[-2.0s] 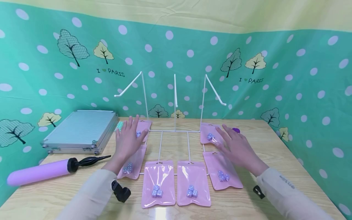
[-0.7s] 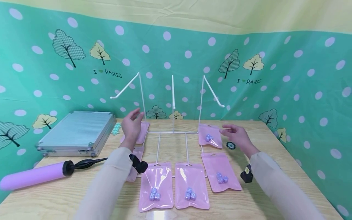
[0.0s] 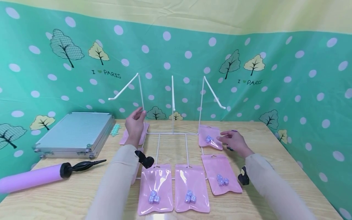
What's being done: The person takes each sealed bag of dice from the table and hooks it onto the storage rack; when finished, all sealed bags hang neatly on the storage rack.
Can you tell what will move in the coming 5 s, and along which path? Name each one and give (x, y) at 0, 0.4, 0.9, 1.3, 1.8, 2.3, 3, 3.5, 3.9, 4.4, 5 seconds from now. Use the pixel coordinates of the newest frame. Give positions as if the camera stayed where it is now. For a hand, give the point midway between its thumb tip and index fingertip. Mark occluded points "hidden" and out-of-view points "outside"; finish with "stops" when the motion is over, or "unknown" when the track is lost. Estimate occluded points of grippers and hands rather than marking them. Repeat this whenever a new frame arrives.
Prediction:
pink sealed bag of dice: (210, 137) (210, 137) (210, 137) (210, 137) (210, 136) (210, 138) (214, 135) (216, 132) (216, 131) (220, 136) (222, 135)
right hand: (218, 137) (218, 140) (218, 139) (218, 140) (217, 140) (218, 138) (220, 136) (223, 132) (224, 130) (231, 137) (235, 136)

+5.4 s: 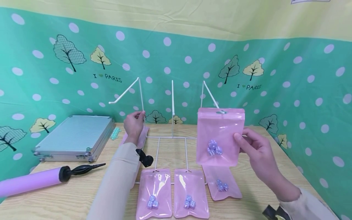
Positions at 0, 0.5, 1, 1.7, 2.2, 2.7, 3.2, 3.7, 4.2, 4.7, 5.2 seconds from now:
pink sealed bag of dice: (219, 137) (217, 134) (212, 126) (206, 113) (204, 108) (204, 104) (204, 102) stops
right hand: (232, 137) (227, 133) (221, 124) (214, 112) (212, 106) (212, 104) (210, 101) (211, 101) (211, 101) (213, 104) (217, 109)

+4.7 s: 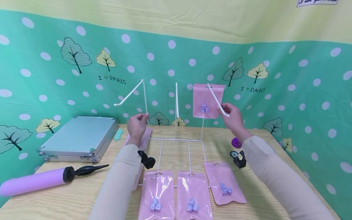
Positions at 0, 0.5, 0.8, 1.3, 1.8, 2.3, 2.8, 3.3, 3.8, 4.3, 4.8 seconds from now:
pink sealed bag of dice: (224, 183) (224, 183) (224, 183) (224, 183) (224, 183) (224, 183) (225, 181) (225, 181) (226, 181) (228, 179) (230, 167)
right hand: (217, 106) (221, 111) (222, 125) (223, 148) (221, 165) (221, 169) (224, 170) (225, 170) (228, 167) (234, 163) (238, 155)

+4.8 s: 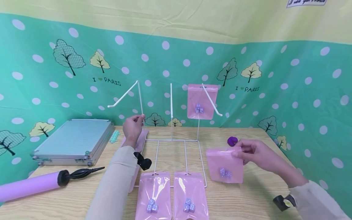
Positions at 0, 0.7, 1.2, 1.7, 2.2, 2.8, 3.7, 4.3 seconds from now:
pink sealed bag of dice: (225, 166) (224, 154) (223, 143) (220, 139) (219, 138) (212, 123) (206, 116) (203, 110)
right hand: (233, 154) (234, 143) (235, 128) (232, 121) (229, 122) (224, 111) (217, 107) (214, 100)

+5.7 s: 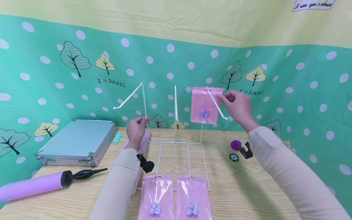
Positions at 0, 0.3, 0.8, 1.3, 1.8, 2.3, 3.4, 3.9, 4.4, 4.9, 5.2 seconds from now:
pink sealed bag of dice: (193, 199) (193, 199) (193, 199) (193, 199) (193, 199) (193, 199) (194, 199) (194, 198) (195, 196) (195, 193) (196, 184)
right hand: (219, 97) (222, 100) (217, 122) (206, 153) (200, 174) (197, 182) (195, 184) (197, 184) (200, 182) (204, 177) (206, 171)

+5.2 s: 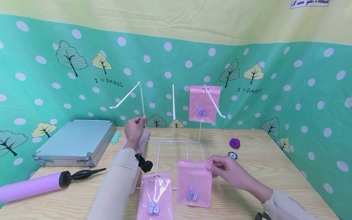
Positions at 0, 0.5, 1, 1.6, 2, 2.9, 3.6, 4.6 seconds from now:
pink sealed bag of dice: (195, 183) (196, 175) (191, 164) (176, 151) (174, 145) (172, 130) (174, 119) (173, 108)
right hand: (205, 169) (206, 162) (202, 150) (190, 135) (189, 128) (185, 116) (184, 106) (183, 96)

